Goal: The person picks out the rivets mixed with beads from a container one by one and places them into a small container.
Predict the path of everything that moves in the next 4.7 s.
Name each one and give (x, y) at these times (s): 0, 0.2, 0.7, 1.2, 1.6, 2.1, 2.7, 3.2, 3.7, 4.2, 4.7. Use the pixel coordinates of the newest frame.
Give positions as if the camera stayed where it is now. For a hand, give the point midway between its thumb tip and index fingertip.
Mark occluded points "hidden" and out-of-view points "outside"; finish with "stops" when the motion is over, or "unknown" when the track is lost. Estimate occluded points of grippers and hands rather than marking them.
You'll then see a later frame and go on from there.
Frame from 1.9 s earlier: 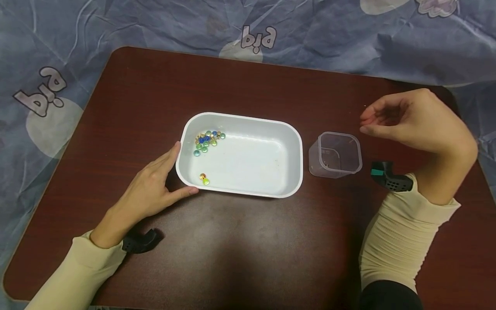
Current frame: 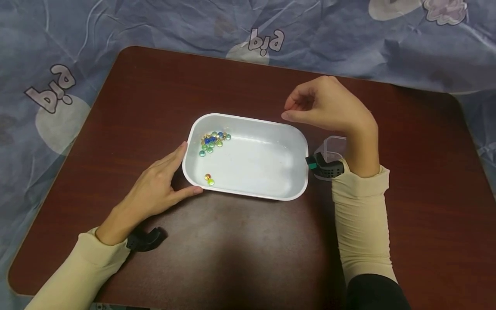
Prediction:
right hand: (292, 115) (280, 107) (251, 100) (231, 107) (223, 127) (225, 138) (234, 133) (236, 134) stops

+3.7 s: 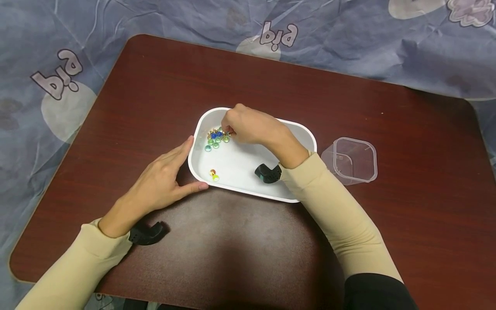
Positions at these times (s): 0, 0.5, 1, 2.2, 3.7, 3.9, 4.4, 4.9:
small gold rivet: hidden hidden hidden (231, 139) (235, 135) (236, 135) (245, 133) (255, 136)
right hand: (243, 131) (243, 131) (245, 134) (241, 138) (241, 136) (242, 135) (251, 134) (262, 137)

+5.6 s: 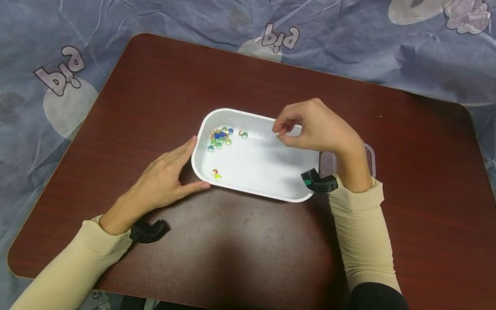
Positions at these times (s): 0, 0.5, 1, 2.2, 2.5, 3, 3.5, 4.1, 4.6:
small gold rivet: (277, 134) (293, 132) (309, 131) (349, 129) (363, 129) (376, 129) (376, 132) hidden hidden
right hand: (286, 135) (301, 135) (317, 133) (360, 132) (373, 131) (386, 132) (387, 135) (383, 135) (375, 136)

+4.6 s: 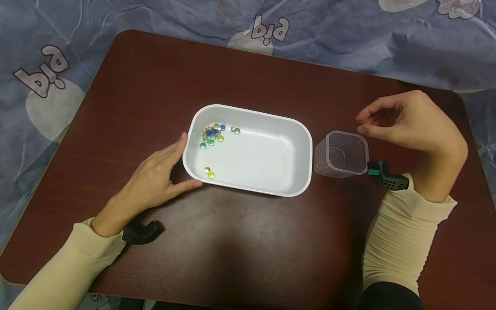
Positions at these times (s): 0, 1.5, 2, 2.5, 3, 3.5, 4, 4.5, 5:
right hand: (366, 127) (323, 122) (303, 119) (284, 117) (263, 104) (245, 98) (240, 120) (239, 127) (239, 129)

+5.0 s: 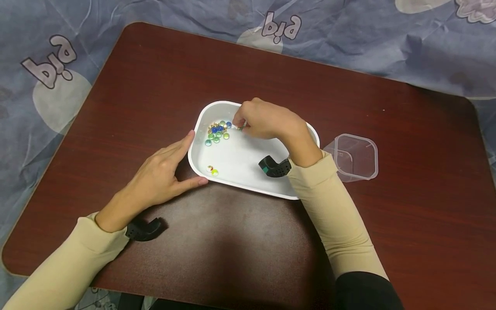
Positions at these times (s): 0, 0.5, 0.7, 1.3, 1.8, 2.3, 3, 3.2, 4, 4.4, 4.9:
small gold rivet: (239, 127) (239, 127) (240, 130) hidden hidden hidden (236, 131) (238, 129) (248, 126) (254, 129) (264, 129)
right hand: (247, 128) (249, 130) (255, 128) (245, 134) (248, 131) (241, 135) (242, 132) (245, 130) (255, 128) (261, 131) (271, 131)

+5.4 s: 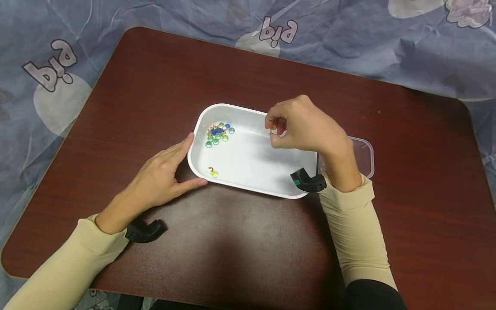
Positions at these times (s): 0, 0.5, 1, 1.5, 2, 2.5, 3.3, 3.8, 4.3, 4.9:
small gold rivet: (274, 131) (285, 130) (300, 129) (315, 128) (330, 128) (344, 128) (364, 131) hidden hidden hidden
right hand: (281, 132) (293, 131) (309, 131) (326, 131) (340, 130) (354, 132) (369, 135) (372, 139) (369, 136) (362, 132)

